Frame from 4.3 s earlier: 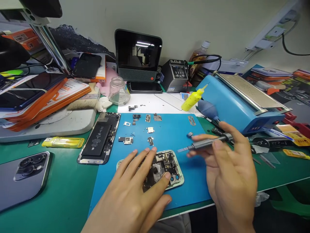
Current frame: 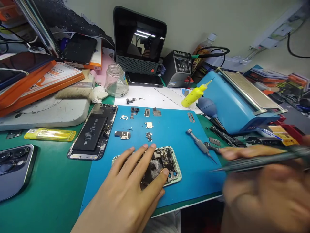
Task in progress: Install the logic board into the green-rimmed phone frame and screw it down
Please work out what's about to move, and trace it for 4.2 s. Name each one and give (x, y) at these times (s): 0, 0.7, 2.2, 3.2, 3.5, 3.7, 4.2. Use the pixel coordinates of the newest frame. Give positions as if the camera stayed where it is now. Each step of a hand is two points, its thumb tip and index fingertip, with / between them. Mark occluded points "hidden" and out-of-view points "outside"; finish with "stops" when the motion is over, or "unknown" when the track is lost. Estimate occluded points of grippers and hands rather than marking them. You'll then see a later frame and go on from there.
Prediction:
left hand: (150, 180)/(166, 168) (156, 189)/(168, 176) (155, 180)/(166, 175) (155, 179)/(165, 174) (156, 180)/(165, 174) stops

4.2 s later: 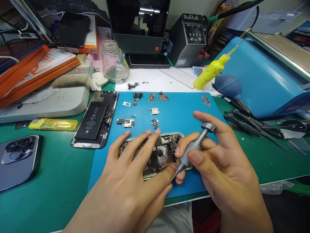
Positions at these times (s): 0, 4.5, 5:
green-rimmed phone frame: (154, 154) (156, 170) (158, 168)
gray precision screwdriver with ringed grip: (191, 151) hidden (209, 170)
left hand: (166, 173)/(177, 164) (150, 183)/(180, 172) (157, 182)/(181, 173)

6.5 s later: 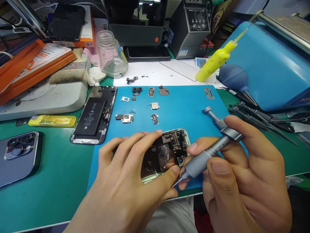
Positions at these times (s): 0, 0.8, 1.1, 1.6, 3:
green-rimmed phone frame: (152, 157) (152, 157) (152, 156) (152, 157) (159, 165)
left hand: (172, 175)/(177, 167) (167, 172)/(175, 171) (168, 173)/(177, 169) (169, 174)/(177, 167) (163, 177)/(181, 169)
right hand: (206, 153)/(232, 116) (216, 155)/(238, 117) (217, 154)/(238, 117) (217, 156)/(242, 118) unknown

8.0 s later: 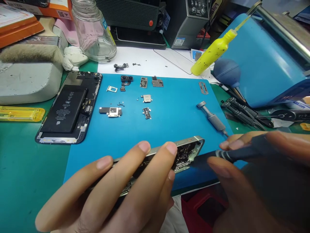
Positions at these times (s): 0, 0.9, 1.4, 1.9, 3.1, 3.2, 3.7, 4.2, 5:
green-rimmed phone frame: (149, 167) (150, 163) (149, 168) (149, 156) (145, 154) stops
gray precision screwdriver with ringed grip: hidden (222, 156) (221, 145) (241, 136) (225, 164) (226, 165) hidden hidden hidden
left hand: (139, 179)/(173, 168) (153, 175)/(179, 171) (156, 176)/(176, 175) (148, 169)/(171, 167) (148, 171)/(169, 168) (148, 170)/(170, 167) stops

